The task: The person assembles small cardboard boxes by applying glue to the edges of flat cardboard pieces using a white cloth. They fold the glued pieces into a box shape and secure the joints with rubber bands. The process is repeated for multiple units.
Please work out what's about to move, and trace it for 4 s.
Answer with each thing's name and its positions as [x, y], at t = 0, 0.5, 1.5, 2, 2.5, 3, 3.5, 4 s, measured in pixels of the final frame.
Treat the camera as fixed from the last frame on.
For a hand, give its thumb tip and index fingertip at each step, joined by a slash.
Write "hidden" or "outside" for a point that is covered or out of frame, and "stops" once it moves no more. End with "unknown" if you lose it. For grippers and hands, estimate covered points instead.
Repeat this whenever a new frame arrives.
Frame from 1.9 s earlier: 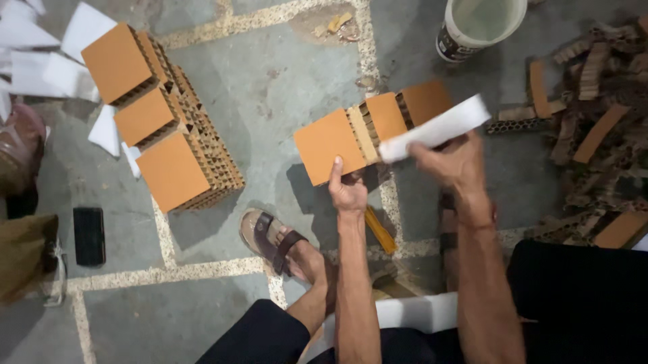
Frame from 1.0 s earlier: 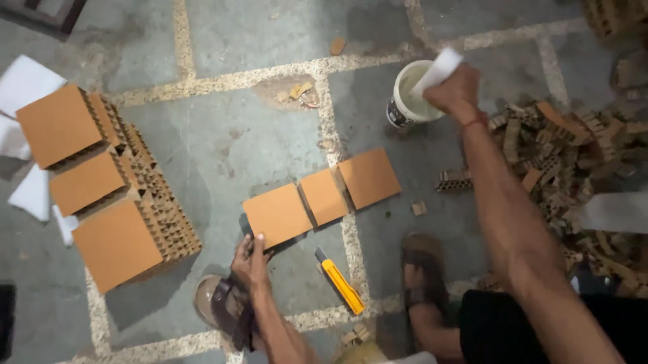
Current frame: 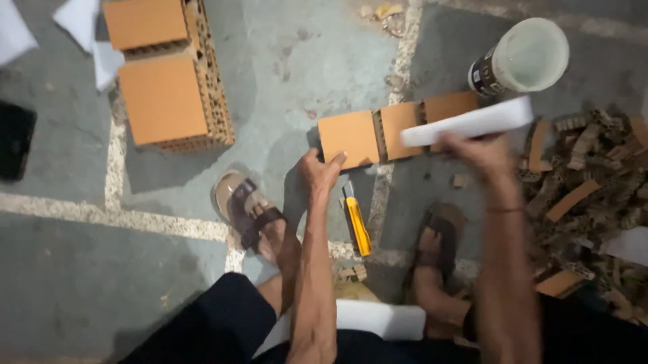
white foam glue applicator strip: [468, 122] [389, 147] [401, 130] [399, 134] [392, 111] [611, 87] [572, 38] [601, 49]
three-panel honeycomb cardboard piece: [401, 130] [394, 123] [394, 120] [393, 121] [396, 130] [378, 136] stops
left hand: [344, 154]/[326, 154] [342, 151]/[325, 152] [344, 150]/[322, 149] [345, 151]/[326, 151] [345, 151]/[325, 153] [321, 156]/[308, 150] [314, 158]/[297, 160] [322, 157]/[302, 157]
right hand: [448, 133]/[457, 124] [374, 149]/[381, 150] [385, 140]/[393, 136] [396, 147]/[400, 143] [383, 123]/[390, 118] [557, 84]/[580, 78] [544, 63]/[566, 47] [586, 59]/[590, 60]

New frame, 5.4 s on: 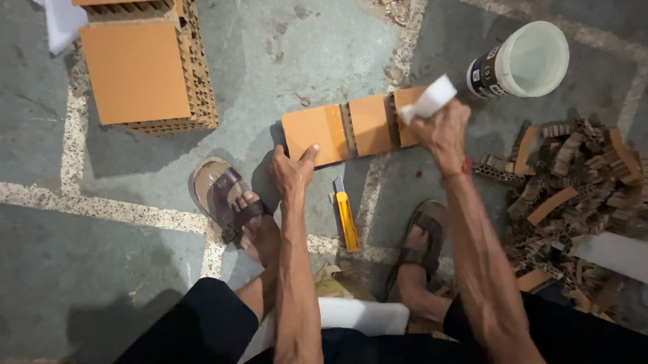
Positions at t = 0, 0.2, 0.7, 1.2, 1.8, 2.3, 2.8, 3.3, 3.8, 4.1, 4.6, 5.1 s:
white foam glue applicator strip: [428, 100] [438, 135] [427, 87] [454, 96] [502, 140] [530, 133] [519, 147] stops
three-panel honeycomb cardboard piece: [370, 125] [371, 126] [371, 127] [369, 128] [371, 127] [368, 131] [358, 136] [360, 126] stops
left hand: [316, 148]/[289, 151] [318, 147]/[289, 150] [316, 149]/[282, 148] [316, 147]/[281, 146] [316, 150]/[287, 151] [312, 153]/[285, 155] [328, 149]/[303, 138] [342, 144]/[322, 121] [343, 144]/[323, 120] [343, 144]/[326, 127] [343, 141]/[327, 127] [365, 143]/[327, 128]
right hand: [416, 113]/[427, 104] [425, 146]/[431, 134] [414, 101]/[423, 93] [433, 107]/[438, 100] [474, 139]/[471, 136] [527, 136]/[517, 130] [415, 146]/[438, 135] [376, 138]/[393, 131] [379, 141]/[393, 133] [377, 144]/[392, 136] [376, 145]/[391, 135] [377, 145]/[400, 127]

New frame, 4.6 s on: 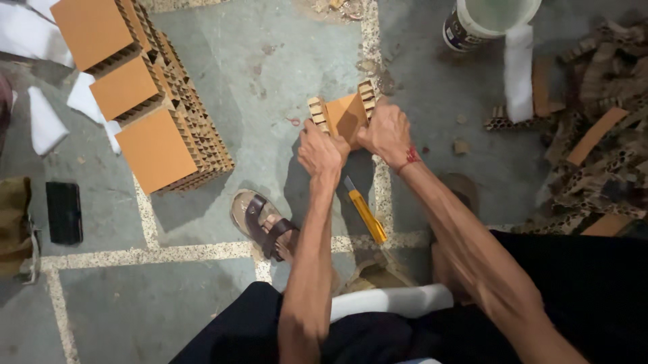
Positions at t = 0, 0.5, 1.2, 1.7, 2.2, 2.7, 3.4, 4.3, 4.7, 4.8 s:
three-panel honeycomb cardboard piece: [345, 117] [343, 114] [347, 99] [349, 99] [352, 102] [350, 105] [350, 100] [343, 102] stops
thin green rubber band: hidden hidden hidden hidden hidden hidden [406, 108] [359, 128] [334, 93] [337, 107]
left hand: [334, 134]/[316, 126] [350, 128]/[313, 128] [357, 124]/[324, 133] [359, 124]/[313, 111] [380, 126]/[312, 113] [380, 127]/[314, 114] [381, 124]/[312, 111] [316, 132]/[329, 122] [287, 120]/[282, 81] [296, 124]/[290, 91]
right hand: [366, 126]/[380, 112] [363, 126]/[380, 102] [374, 152]/[381, 120] [371, 145]/[378, 131] [433, 130]/[432, 123] [426, 142]/[428, 135] [415, 106]/[414, 109] [400, 114]/[394, 109] [381, 111]/[382, 51] [377, 114]/[376, 66]

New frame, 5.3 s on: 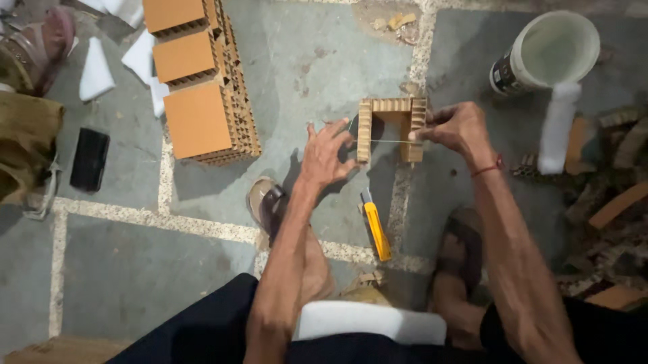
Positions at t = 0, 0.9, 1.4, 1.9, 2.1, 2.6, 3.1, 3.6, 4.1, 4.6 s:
three-panel honeycomb cardboard piece: [392, 119] [391, 131] [398, 117] [412, 113] [411, 113] [393, 129] [379, 137] [375, 117] [383, 147] hidden
thin green rubber band: [387, 141] [397, 168] [417, 168] [409, 111] [410, 116] [401, 170] [389, 155] [377, 141] hidden hidden
left hand: [356, 162]/[346, 145] [385, 132]/[320, 112] [407, 115]/[347, 90] [413, 110]/[352, 86] [411, 111]/[351, 87] [395, 141]/[323, 128] [365, 157]/[348, 136] [360, 145]/[351, 138] [347, 131]/[340, 133] [312, 146]/[306, 143]
right hand: [418, 132]/[431, 122] [414, 123]/[431, 127] [439, 145]/[436, 139] [409, 95]/[417, 91] [415, 104]/[419, 103] [412, 163]/[426, 128] [398, 157]/[407, 152] [397, 144]/[409, 129] [406, 136]/[415, 129] outside

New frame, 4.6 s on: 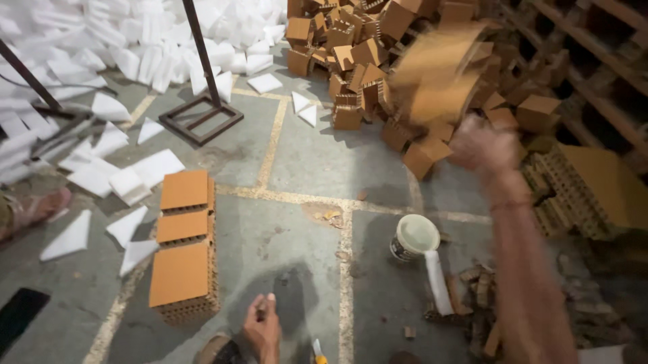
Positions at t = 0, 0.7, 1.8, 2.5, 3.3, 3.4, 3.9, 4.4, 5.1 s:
white foam glue applicator strip: [437, 283] [437, 283] [437, 283] [487, 258] [464, 217] [478, 214] [463, 258] [406, 294] [388, 280]
three-panel honeycomb cardboard piece: [182, 226] [182, 226] [354, 287] [341, 300] [347, 298] [348, 298] [357, 290] [366, 282] [365, 287]
left hand: [270, 299]/[263, 298] [224, 270]/[151, 262] [304, 302]/[299, 297] [292, 309]/[288, 307] [302, 306]/[293, 307] [304, 307]/[292, 307] [306, 302]/[295, 303] [319, 302]/[309, 302] [328, 300]/[318, 300]
right hand: [459, 122]/[462, 116] [325, 333]/[326, 317] [375, 285]/[364, 283] [490, 252]/[494, 254] [461, 216]/[469, 213] [477, 212]/[480, 213] [467, 253]/[467, 254] [410, 293]/[414, 284] [375, 272]/[382, 268]

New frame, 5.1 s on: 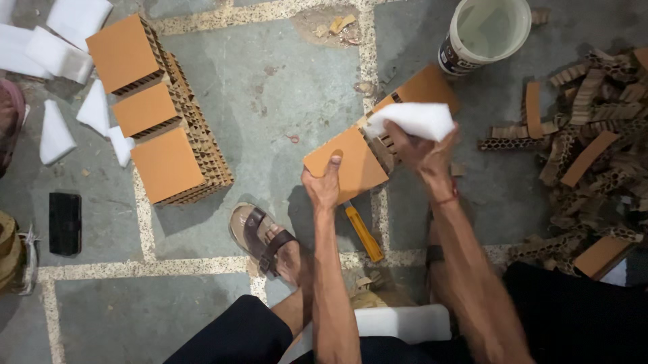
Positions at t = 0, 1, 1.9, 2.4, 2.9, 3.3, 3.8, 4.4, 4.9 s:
white foam glue applicator strip: [412, 120] [421, 130] [435, 115] [429, 131] [429, 134] [439, 142] [577, 10] outside [539, 44]
three-panel honeycomb cardboard piece: [385, 126] [386, 121] [386, 127] [381, 124] [380, 125] [375, 128] [358, 124] [354, 127] [354, 133]
left hand: [336, 156]/[327, 154] [330, 159]/[321, 156] [326, 162]/[322, 160] [320, 163]/[321, 161] [319, 162]/[320, 159] [312, 157]/[305, 155] [363, 153]/[334, 102] [364, 157]/[338, 102] [364, 168]/[334, 108]
right hand: [387, 124]/[397, 114] [406, 148]/[413, 126] [413, 141]/[421, 120] [416, 156]/[421, 120] [412, 156]/[418, 126] [423, 163]/[426, 138] [540, 30]/[572, 9] [517, 11]/outside [530, 53]/[526, 56]

